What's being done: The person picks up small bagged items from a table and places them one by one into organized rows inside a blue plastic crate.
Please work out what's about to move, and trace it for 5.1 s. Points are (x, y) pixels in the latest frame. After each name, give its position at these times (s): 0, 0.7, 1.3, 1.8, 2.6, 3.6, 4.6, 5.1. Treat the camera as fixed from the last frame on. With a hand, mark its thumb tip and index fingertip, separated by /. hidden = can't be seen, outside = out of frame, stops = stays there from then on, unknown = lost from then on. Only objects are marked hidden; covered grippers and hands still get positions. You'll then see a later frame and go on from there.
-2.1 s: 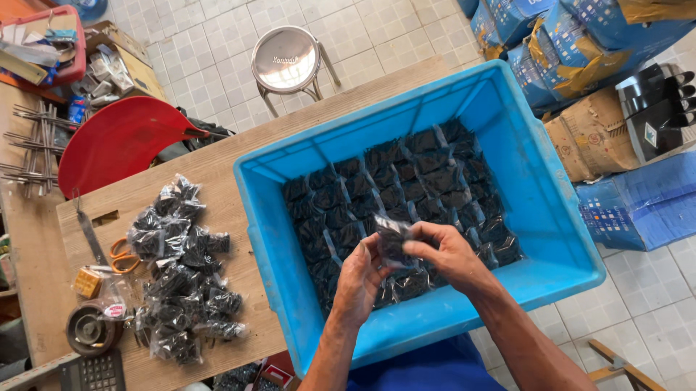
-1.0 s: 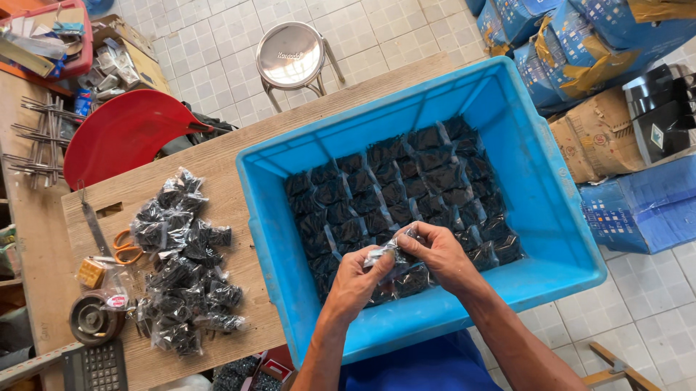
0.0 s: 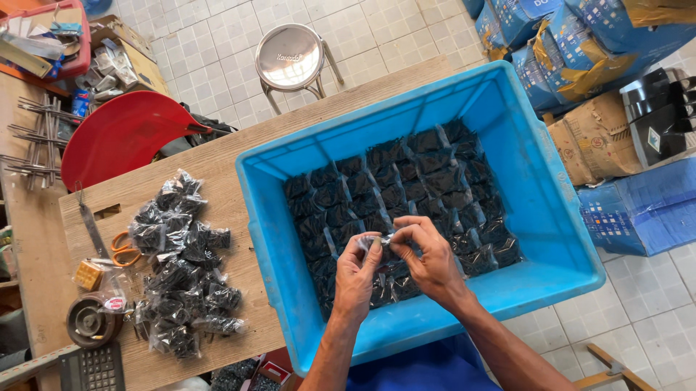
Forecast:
left hand: (379, 242)/(380, 235) (383, 238)/(381, 239) (373, 230)/(382, 227) (380, 237)/(391, 238) (364, 228)/(380, 223) (373, 238)/(381, 244) (385, 241)/(389, 253) (361, 228)/(360, 221)
right hand: (392, 244)/(394, 242) (388, 247)/(393, 246) (392, 241)/(393, 238) (386, 259)/(400, 260) (389, 248)/(390, 252) (384, 250)/(388, 253) (392, 247)/(395, 253) (396, 244)/(392, 238)

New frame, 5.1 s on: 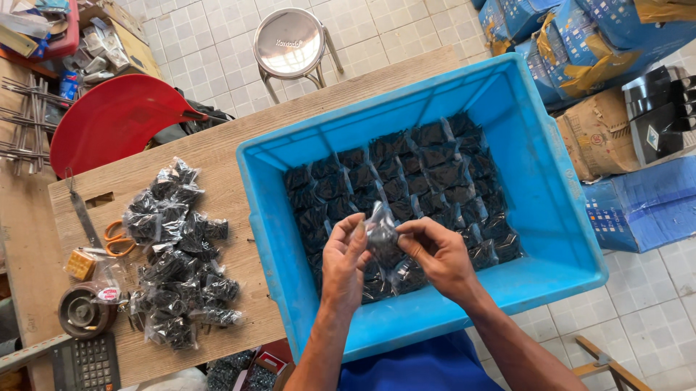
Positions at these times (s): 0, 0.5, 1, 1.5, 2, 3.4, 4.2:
left hand: (365, 223)/(364, 216) (383, 235)/(378, 219) (383, 235)/(389, 222) (383, 236)/(386, 221) (380, 238)/(386, 231) (377, 235)/(386, 226) (386, 246)/(386, 227)
right hand: (400, 240)/(396, 234) (395, 240)/(395, 241) (406, 239)/(405, 243) (398, 241)/(399, 249) (403, 238)/(402, 245) (402, 243)/(400, 247) (407, 240)/(409, 255)

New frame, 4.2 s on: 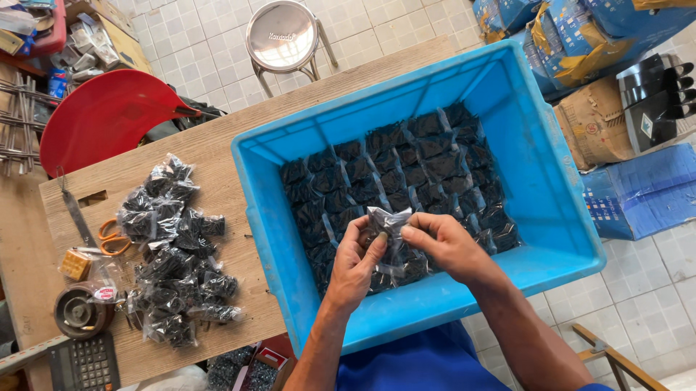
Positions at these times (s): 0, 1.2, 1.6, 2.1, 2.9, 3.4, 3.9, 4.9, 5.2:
small clear bag of black parts: (388, 230) (391, 234) (400, 239) (393, 230) (385, 235) (371, 242) (376, 238) (403, 188) (397, 167)
left hand: (383, 236)/(383, 218) (381, 228)/(383, 233) (341, 216)/(373, 216) (390, 229)/(395, 223) (394, 237)/(386, 232) (360, 226)/(382, 209) (374, 225)/(371, 200) (402, 187)/(394, 187) (399, 171)/(387, 172)
right hand: (404, 230)/(406, 244) (417, 211)/(402, 203) (405, 227)/(400, 220) (398, 233)/(403, 214) (386, 251)/(386, 232) (420, 229)/(418, 226) (385, 243)/(386, 226) (407, 194)/(412, 176) (400, 171)/(411, 152)

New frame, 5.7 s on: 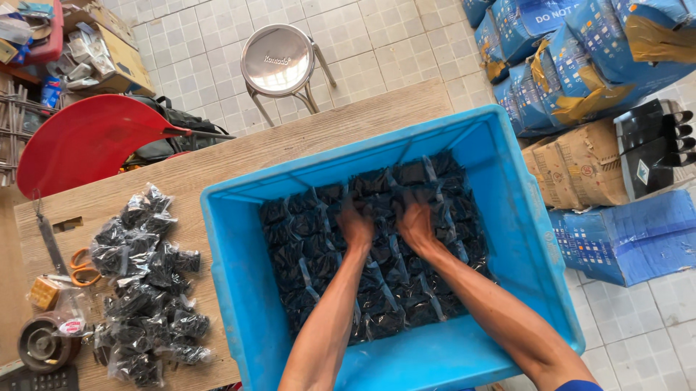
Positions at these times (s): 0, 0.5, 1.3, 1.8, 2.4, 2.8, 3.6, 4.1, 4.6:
small clear bag of black parts: (187, 261) (187, 261) (186, 266) (189, 267) (262, 303) (333, 286) (374, 277) (381, 279) (379, 298)
left hand: (368, 207)/(358, 194) (373, 207)/(366, 191) (203, 258)/(188, 262) (184, 261)/(185, 266) (250, 309)/(254, 287) (324, 294)/(331, 269) (377, 285)/(369, 268) (383, 289)/(373, 270) (382, 291)/(379, 286)
right hand: (393, 202)/(400, 192) (368, 211)/(364, 189) (360, 223)/(360, 193) (303, 287)/(301, 247) (280, 303)/(270, 294) (349, 297)/(344, 277) (377, 293)/(381, 270) (386, 287)/(390, 282) (384, 290)/(388, 273)

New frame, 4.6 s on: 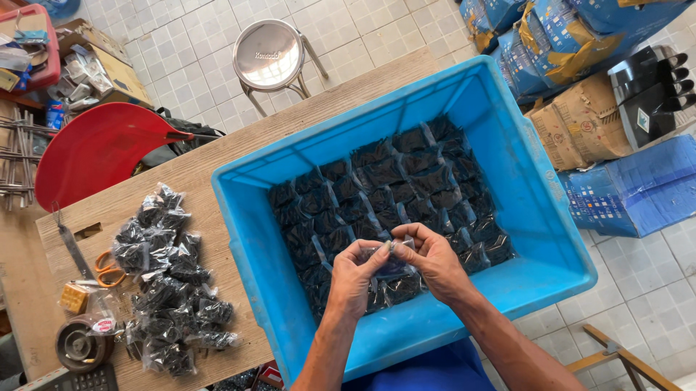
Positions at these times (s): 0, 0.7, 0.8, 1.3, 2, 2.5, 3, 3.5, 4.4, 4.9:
small clear bag of black parts: (388, 256) (396, 244) (396, 243) (393, 250) (398, 234) (395, 193) (387, 195) stops
small clear bag of black parts: hidden hidden hidden hidden hidden hidden hidden hidden (141, 258) (187, 262)
left hand: (390, 248)/(387, 245) (401, 249)/(390, 237) (398, 247)/(388, 235) (391, 240)/(389, 242) (407, 242)/(396, 236) (392, 200)/(371, 189) (388, 213)/(382, 194) (185, 242)/(172, 240) (129, 252)/(124, 252) (191, 266)/(189, 252)
right hand: (392, 247)/(394, 233) (396, 250)/(398, 225) (395, 255)/(400, 225) (401, 242)/(399, 234) (401, 239)/(403, 228) (408, 195)/(410, 184) (398, 198)/(393, 187) (381, 222)/(380, 194) (144, 258)/(157, 254) (192, 275)/(188, 244)

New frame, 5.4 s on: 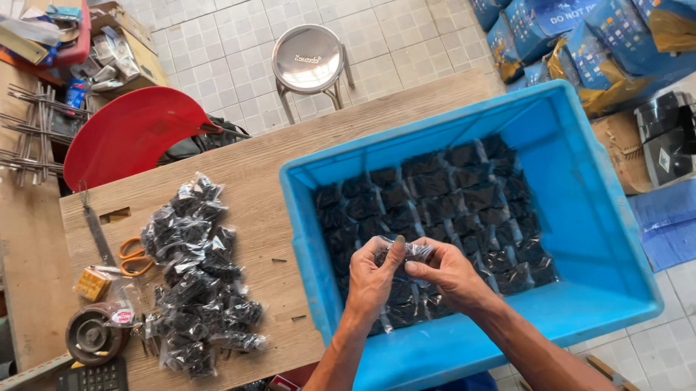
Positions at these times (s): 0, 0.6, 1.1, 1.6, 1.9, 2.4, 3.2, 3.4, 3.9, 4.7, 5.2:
small clear bag of black parts: (405, 253) (449, 249) (448, 251) (466, 252) (453, 250) (454, 258) (395, 201) (384, 180) (380, 186) hidden hidden
small clear bag of black parts: hidden hidden hidden hidden hidden hidden hidden hidden hidden (157, 244) (180, 226)
left hand: (401, 241)/(400, 255) (445, 244)/(444, 243) (460, 255)/(446, 245) (415, 238)/(458, 242) (465, 258)/(453, 249) (453, 257)/(444, 250) (388, 201)/(378, 201) (372, 178)/(365, 177) (369, 190)/(362, 191) (168, 236)/(160, 242) (188, 222)/(170, 219)
right hand: (403, 264)/(401, 251) (449, 257)/(449, 249) (457, 251)/(459, 244) (471, 249)/(475, 234) (476, 242)/(470, 226) (455, 269)/(452, 243) (406, 199)/(412, 189) (394, 174)/(404, 164) (390, 181)/(390, 171) (324, 218)/(315, 201) (188, 240)/(197, 229)

